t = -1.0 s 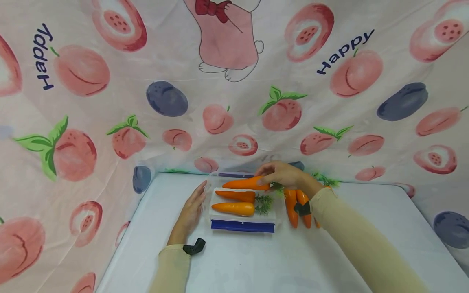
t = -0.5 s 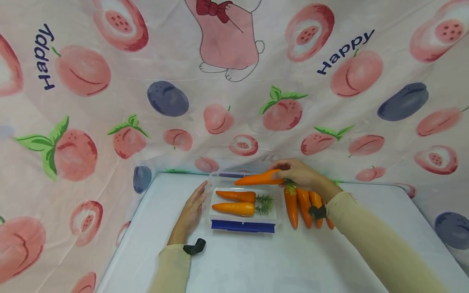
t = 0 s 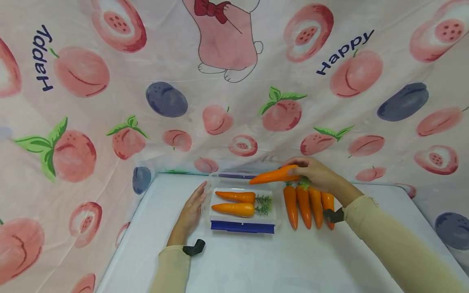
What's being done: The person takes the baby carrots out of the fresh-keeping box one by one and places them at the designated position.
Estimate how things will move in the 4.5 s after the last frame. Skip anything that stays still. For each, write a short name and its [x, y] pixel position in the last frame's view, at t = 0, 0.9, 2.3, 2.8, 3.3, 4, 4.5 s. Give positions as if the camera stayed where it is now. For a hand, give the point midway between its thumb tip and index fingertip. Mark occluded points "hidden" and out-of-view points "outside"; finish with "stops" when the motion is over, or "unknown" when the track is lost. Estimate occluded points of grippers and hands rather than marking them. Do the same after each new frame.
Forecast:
orange toy carrot with green top: [277, 175] [304, 172] [337, 191] [345, 195] [347, 199] [345, 203] [345, 203]
right hand: [285, 169] [315, 167] [344, 172] [351, 174] [346, 181] [345, 185] [345, 185]

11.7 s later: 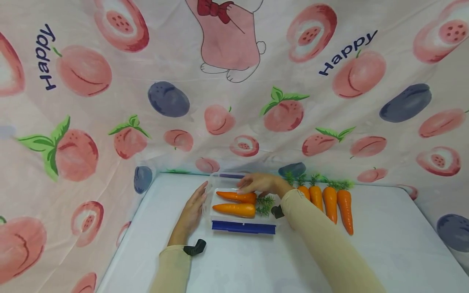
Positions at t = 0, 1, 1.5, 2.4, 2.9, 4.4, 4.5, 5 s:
slim orange toy carrot with green top: [239, 197] [238, 197] [238, 198] [240, 190] [248, 185] [275, 179] [278, 179] [289, 179]
right hand: [238, 190] [241, 197] [242, 199] [244, 192] [252, 185] [281, 178] [283, 177] [295, 179]

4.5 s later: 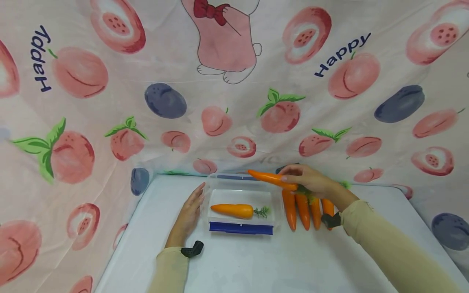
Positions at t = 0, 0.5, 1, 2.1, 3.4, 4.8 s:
slim orange toy carrot with green top: [275, 180] [286, 180] [298, 181] [323, 187] [353, 198] [361, 209]
right hand: [280, 178] [292, 180] [304, 184] [332, 184] [362, 184] [365, 189]

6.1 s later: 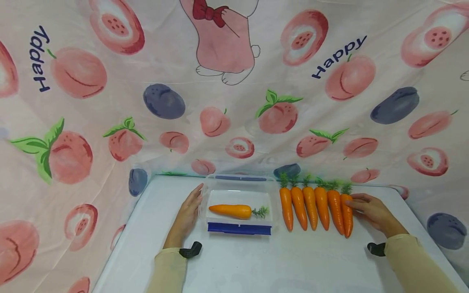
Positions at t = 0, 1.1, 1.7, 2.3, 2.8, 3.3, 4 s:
right hand: [348, 198] [351, 199] [352, 199] [345, 192] [328, 187] [309, 182] [286, 182]

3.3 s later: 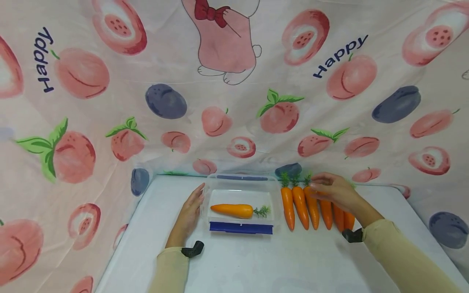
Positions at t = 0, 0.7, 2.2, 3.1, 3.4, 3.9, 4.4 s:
right hand: [310, 181] [288, 182] [238, 191] [236, 203] [237, 207] stops

